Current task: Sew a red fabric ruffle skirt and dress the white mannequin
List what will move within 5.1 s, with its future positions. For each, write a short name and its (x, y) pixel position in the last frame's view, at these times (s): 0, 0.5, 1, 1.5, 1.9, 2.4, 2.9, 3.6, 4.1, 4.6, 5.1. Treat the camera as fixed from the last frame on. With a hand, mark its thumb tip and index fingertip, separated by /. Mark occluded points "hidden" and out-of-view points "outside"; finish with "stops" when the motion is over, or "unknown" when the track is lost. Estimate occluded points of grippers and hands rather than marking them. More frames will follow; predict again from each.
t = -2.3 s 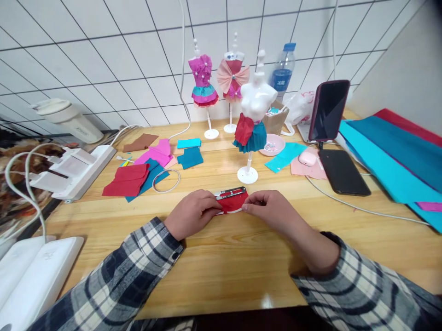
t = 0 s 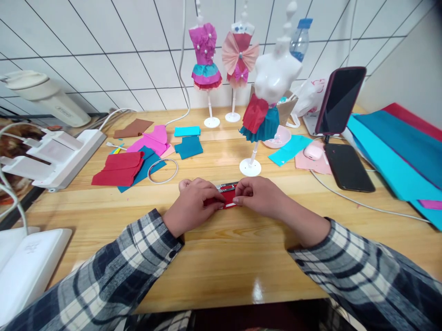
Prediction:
red fabric strip with taped edge: (227, 199) (226, 197) (228, 198) (231, 197) (233, 197) (238, 200) (239, 199) (240, 198) (234, 200) (233, 201) (240, 197)
left hand: (222, 203)/(223, 203) (227, 202)/(222, 203) (225, 202)/(228, 196) (226, 202)/(229, 198) (225, 203)/(239, 203) (223, 203)/(236, 202) (224, 203)/(235, 202) (240, 209)/(247, 206) (241, 214)/(242, 202) (243, 211)/(243, 201) (235, 197)/(236, 197)
right hand: (235, 201)/(237, 201) (236, 200)/(237, 201) (243, 200)/(242, 198) (245, 198)/(247, 194) (245, 200)/(248, 197) (252, 199)/(252, 197) (252, 200)/(250, 202) (255, 207)/(253, 210) (252, 208)/(249, 207) (253, 196)/(250, 201) (248, 197)/(246, 196)

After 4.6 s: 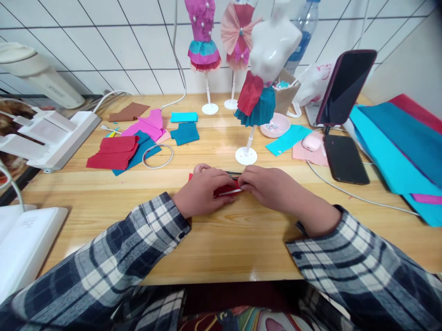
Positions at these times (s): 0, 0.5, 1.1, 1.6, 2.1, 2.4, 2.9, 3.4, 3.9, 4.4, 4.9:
red fabric strip with taped edge: (226, 188) (233, 184) (222, 186) (215, 194) (202, 176) (218, 179) (227, 170) (219, 172) stops
black thread snips: (233, 174) (233, 174) (233, 174) (226, 166) (231, 164) (233, 161) stops
left hand: (235, 198)/(235, 188) (227, 184)/(229, 185) (224, 190)/(224, 180) (203, 198)/(197, 185) (202, 178)/(192, 167) (213, 183)/(200, 163) (218, 192)/(219, 190) (218, 187)/(217, 191) (220, 193)/(222, 197) (220, 194)/(222, 199) (222, 195)/(226, 194)
right hand: (245, 184)/(243, 189) (241, 184)/(239, 184) (241, 188)/(238, 189) (244, 175)/(236, 175) (228, 173)/(236, 159) (224, 183)/(238, 155) (237, 173)/(248, 146) (241, 179)/(236, 174) (228, 193)/(223, 192) stops

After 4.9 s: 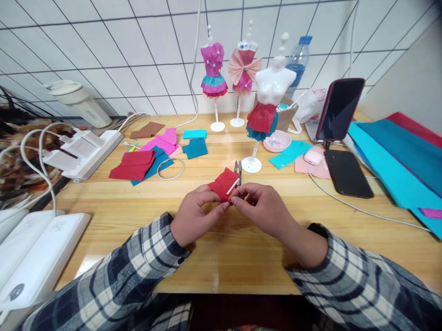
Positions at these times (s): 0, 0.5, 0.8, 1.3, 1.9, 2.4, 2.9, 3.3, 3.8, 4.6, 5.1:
left hand: (230, 204)/(233, 203) (228, 204)/(231, 201) (229, 203)/(232, 202) (224, 198)/(225, 200) (225, 198)/(224, 203) (226, 198)/(225, 203) (225, 199)/(226, 202) (227, 199)/(224, 204) (223, 199)/(221, 204) (225, 199)/(226, 203) (225, 201)/(223, 208)
right hand: (234, 201)/(231, 202) (235, 204)/(230, 203) (235, 200)/(230, 199) (230, 198)/(224, 199) (229, 199)/(224, 198) (228, 200)/(224, 199) (230, 198)/(225, 197) (229, 200)/(224, 198) (228, 202)/(222, 200) (233, 197)/(229, 195) (232, 201)/(230, 203)

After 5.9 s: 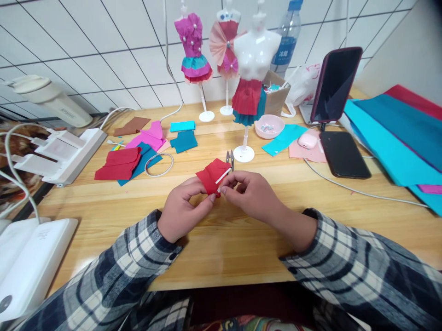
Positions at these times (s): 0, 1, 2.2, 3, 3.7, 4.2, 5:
red fabric strip with taped edge: (213, 177) (184, 166) (206, 170) (229, 190) (222, 192) stops
white tape backing strip: (220, 189) (282, 85) hidden hidden hidden hidden hidden
left hand: (217, 197)/(219, 197) (165, 177)/(171, 171) (176, 186)/(188, 180) (207, 200)/(214, 193) (200, 197)/(206, 197) (202, 196)/(203, 197) (216, 217)/(220, 193)
right hand: (223, 191)/(224, 193) (292, 91)/(298, 95) (226, 180)/(223, 161) (248, 184)/(250, 168) (232, 204)/(231, 203) (235, 199)/(238, 202) (233, 197)/(239, 201)

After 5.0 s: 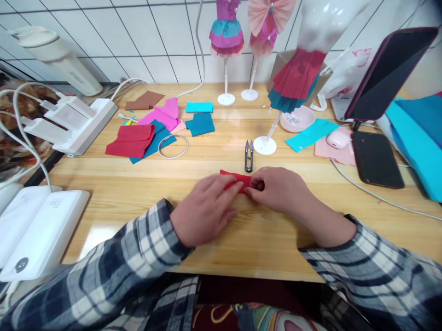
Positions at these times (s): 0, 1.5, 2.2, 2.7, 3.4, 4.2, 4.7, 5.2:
red fabric strip with taped edge: (238, 181) (241, 177) (243, 178) (243, 178) (248, 178) (246, 171) (244, 160) (240, 163)
left hand: (232, 207)/(238, 183) (245, 220)/(248, 190) (249, 216)/(251, 189) (253, 218)/(256, 189) (254, 212)/(257, 190) unknown
right hand: (249, 189)/(255, 194) (270, 191)/(270, 194) (272, 189)/(276, 192) (274, 187)/(278, 194) (281, 187)/(288, 188) (275, 173)/(269, 175) (267, 182)/(256, 181) (257, 184)/(250, 176)

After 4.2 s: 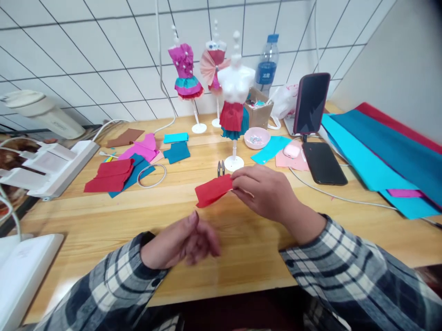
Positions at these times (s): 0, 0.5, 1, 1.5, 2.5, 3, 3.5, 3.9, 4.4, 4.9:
red fabric strip with taped edge: (214, 190) (210, 181) (206, 185) (205, 185) (206, 191) (207, 191) stops
right hand: (238, 188)/(236, 191) (231, 197)/(223, 198) (222, 201)/(214, 195) (222, 202)/(215, 201) (219, 205)/(215, 205) stops

